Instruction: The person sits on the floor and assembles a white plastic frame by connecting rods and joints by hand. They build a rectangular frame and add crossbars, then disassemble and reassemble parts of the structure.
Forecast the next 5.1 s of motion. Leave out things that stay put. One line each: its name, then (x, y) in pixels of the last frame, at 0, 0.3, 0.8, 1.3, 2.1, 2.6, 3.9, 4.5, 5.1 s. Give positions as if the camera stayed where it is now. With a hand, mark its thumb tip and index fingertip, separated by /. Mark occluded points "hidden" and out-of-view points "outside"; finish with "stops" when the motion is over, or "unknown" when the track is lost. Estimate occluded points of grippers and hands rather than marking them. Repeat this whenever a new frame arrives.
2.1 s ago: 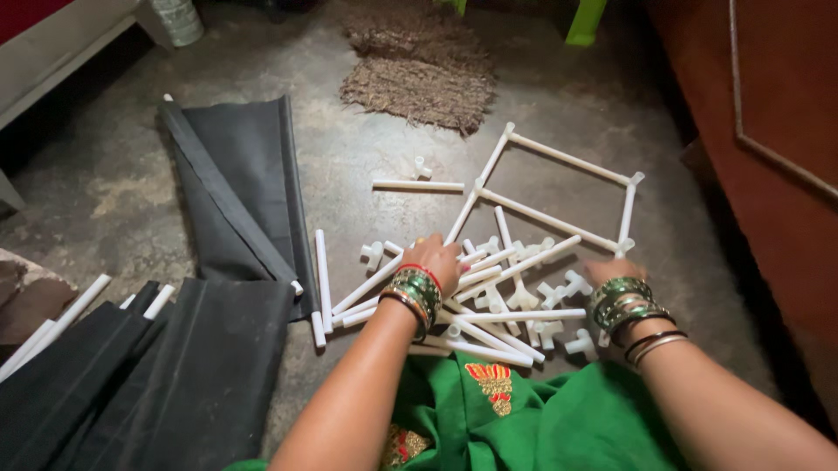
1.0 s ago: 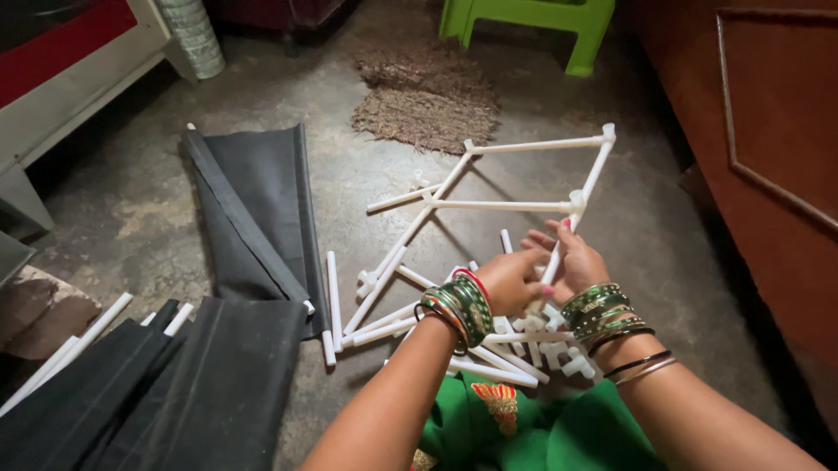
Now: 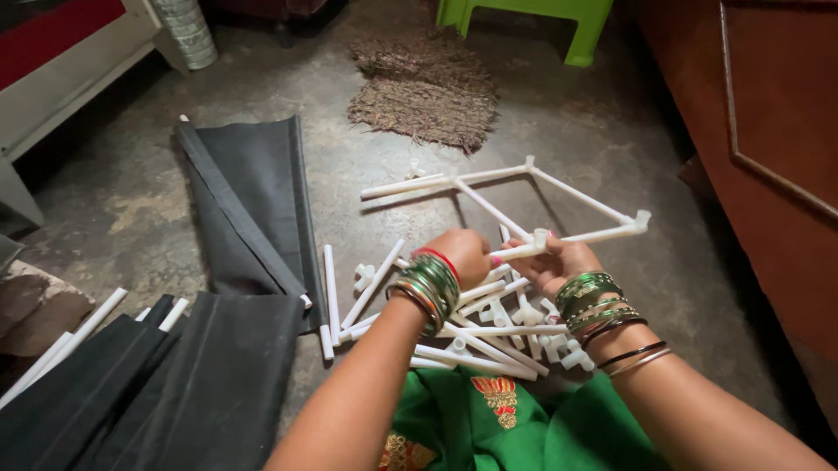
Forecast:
white plastic frame with corner joints: (584, 198) (620, 174) (607, 126) (596, 133) (608, 133) (587, 96) (624, 142) (573, 132) (516, 133)
white plastic rod: (474, 262) (472, 255) (482, 266) (469, 261) (462, 257) (476, 266) (469, 253) (426, 276) hidden
white plastic rod: (406, 187) (430, 144) (401, 130) (393, 141) (404, 117) (370, 112) (424, 131) (380, 164) (348, 255)
white plastic crossbar rod: (494, 211) (518, 187) (504, 165) (495, 171) (502, 161) (483, 154) (518, 168) (488, 182) (482, 226)
left hand: (500, 258)/(485, 261) (519, 256)/(509, 252) (518, 251)/(513, 261) (508, 245)/(505, 259) (518, 248)/(508, 233) (513, 249)/(511, 262) (522, 249)/(518, 234) (457, 249)/(449, 243) (389, 206)/(368, 185)
right hand: (553, 235)/(536, 236) (575, 229)/(554, 230) (564, 222)/(547, 220) (556, 214)/(535, 216) (556, 219)/(539, 219) (550, 219)/(532, 216) (572, 210)/(549, 211) (562, 217)/(538, 222) (587, 232)/(557, 239)

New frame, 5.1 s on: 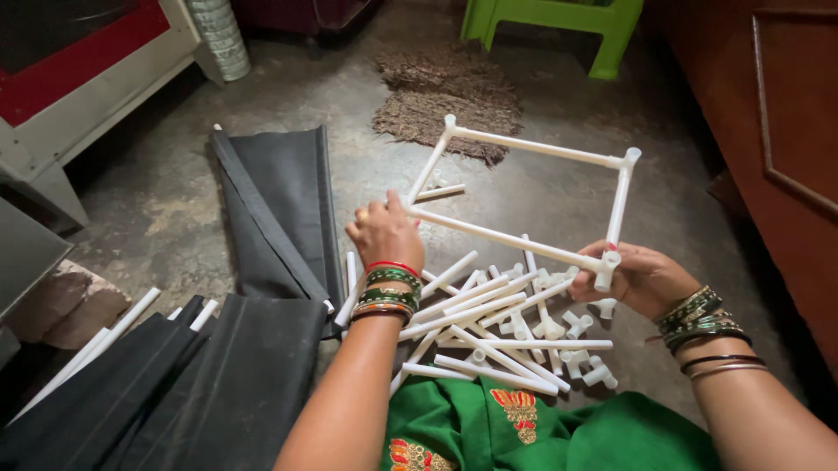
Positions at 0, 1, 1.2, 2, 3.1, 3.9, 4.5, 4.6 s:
white plastic frame with corner joints: (540, 148) (675, 144) (680, 150) (709, 127) (739, 158) (691, 133) (681, 129) (678, 112)
white plastic rod: (372, 266) (452, 238) (476, 236) (495, 244) (483, 238) (491, 264) (490, 248) (481, 253)
left hand: (413, 219)/(393, 198) (493, 208)/(476, 208) (510, 216)/(497, 222) (522, 231)/(518, 235) (521, 218)/(517, 215) (514, 226)/(524, 235) (517, 225)/(511, 228) (512, 219)/(511, 221)
right hand: (613, 248)/(581, 255) (518, 158)/(517, 181) (544, 168)/(534, 185) (562, 176)/(549, 189) (575, 165)/(559, 191) (556, 181)/(548, 205) (546, 174)/(537, 195) (536, 173)/(526, 189)

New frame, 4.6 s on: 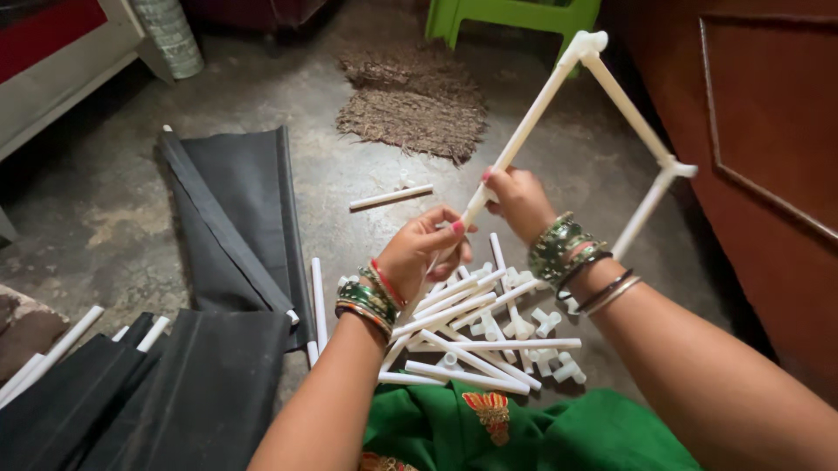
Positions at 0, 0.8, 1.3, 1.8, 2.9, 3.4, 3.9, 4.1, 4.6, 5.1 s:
white plastic frame with corner joints: (628, 109) (647, 170) (628, 120) (641, 122) (662, 157) (526, 144) (436, 123) (433, 119) (564, 33) (481, 167)
white plastic rod: (444, 255) (441, 248) (451, 279) (460, 251) (410, 333) hidden hidden hidden hidden hidden
white plastic crossbar rod: hidden hidden hidden hidden hidden hidden hidden (512, 214) (414, 229) (429, 229)
left hand: (473, 219)/(472, 221) (481, 219)/(463, 209) (484, 225)/(493, 236) (485, 216)/(490, 226) (475, 261)/(467, 269) (460, 214)/(473, 214) (432, 186)/(440, 201) (437, 188)/(444, 201) (425, 221)/(430, 226) (486, 234)/(474, 192)
right hand: (496, 172)/(487, 188) (493, 186)/(491, 194) (510, 183)/(497, 200) (518, 173)/(502, 194) (537, 174)/(528, 190) (464, 256)/(464, 262) (500, 234)/(475, 259) (493, 235)/(470, 240) (469, 261)/(481, 258) (541, 241)/(533, 247)

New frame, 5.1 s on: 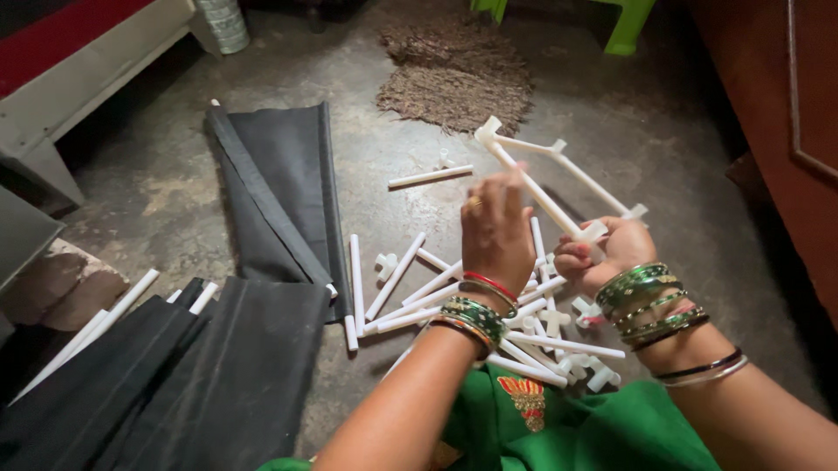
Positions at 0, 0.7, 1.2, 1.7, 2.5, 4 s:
white plastic frame with corner joints: (526, 145) (555, 73) (514, 110) (537, 21) (559, 88) (547, 71)
white plastic crossbar rod: (470, 207) (500, 207) (506, 202) (497, 240) (514, 214) (485, 229)
left hand: (531, 214)/(521, 169) (547, 226)/(521, 217) (561, 223)/(549, 216) (559, 248)/(530, 253) (556, 260)/(561, 247) (547, 259)/(540, 247)
right hand: (585, 225)/(576, 231) (585, 197)/(575, 211) (575, 201)/(563, 222) (571, 211)/(567, 222) (564, 236)/(555, 245) (544, 223)/(536, 233)

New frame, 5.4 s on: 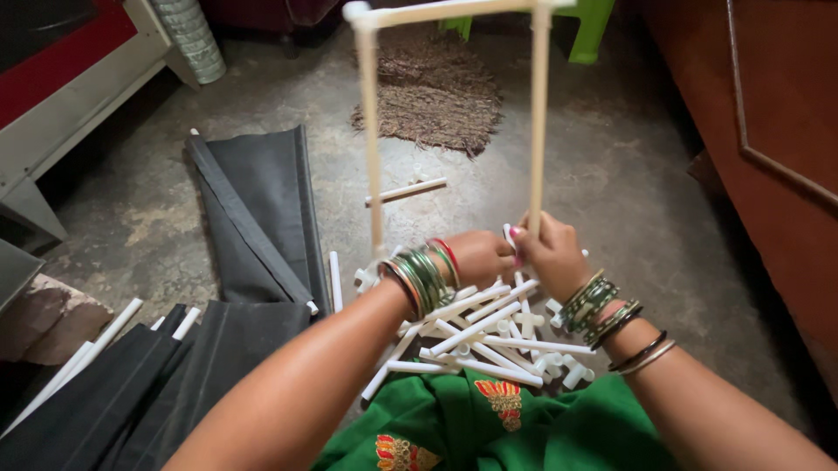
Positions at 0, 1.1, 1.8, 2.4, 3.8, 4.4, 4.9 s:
white plastic frame with corner joints: (452, 9) (525, 92) (539, 96) (436, 17) (518, 51) (476, 119) (477, 52)
white plastic crossbar rod: (452, 264) (437, 264) (439, 263) (438, 266) (463, 226) (487, 212) (489, 193)
left hand: (524, 270)/(520, 270) (521, 257)/(520, 268) (514, 260)/(496, 282) (500, 262)/(486, 270) (396, 163)/(384, 156) (426, 177)/(422, 181) (417, 162)/(413, 171)
right hand: (520, 229)/(522, 236) (510, 228)/(512, 232) (514, 229)/(516, 232) (511, 233)/(516, 243) (411, 195)/(426, 223) (436, 204)/(459, 203) (444, 197)/(468, 197)

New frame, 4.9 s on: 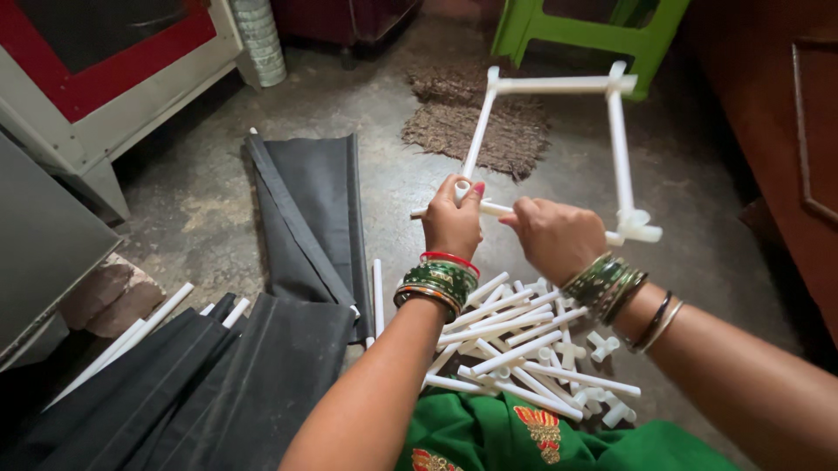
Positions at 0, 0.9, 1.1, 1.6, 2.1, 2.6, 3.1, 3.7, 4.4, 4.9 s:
white plastic frame with corner joints: (555, 85) (567, 133) (584, 109) (579, 98) (573, 123) (548, 137) (558, 110) (541, 128) (564, 151) (569, 143)
white plastic crossbar rod: (550, 224) (544, 240) (545, 245) (547, 239) (539, 233) (548, 230) (549, 219) (548, 229) (530, 308) hidden
left hand: (481, 185)/(474, 193) (489, 191)/(487, 197) (486, 188)/(481, 190) (485, 180)/(482, 190) (480, 175)/(480, 183) (482, 183)/(478, 191) (473, 182)/(474, 186) (483, 183)/(478, 189) (473, 200)/(470, 209) (469, 212)/(468, 218)
right hand: (504, 222)/(527, 225) (512, 215)/(496, 244) (489, 219)/(499, 238) (497, 209)/(488, 239) (496, 216)/(498, 233) (496, 215)/(517, 217) (494, 216)/(514, 214) (502, 221)/(515, 213) (511, 302)/(522, 289) (606, 249)/(578, 257)

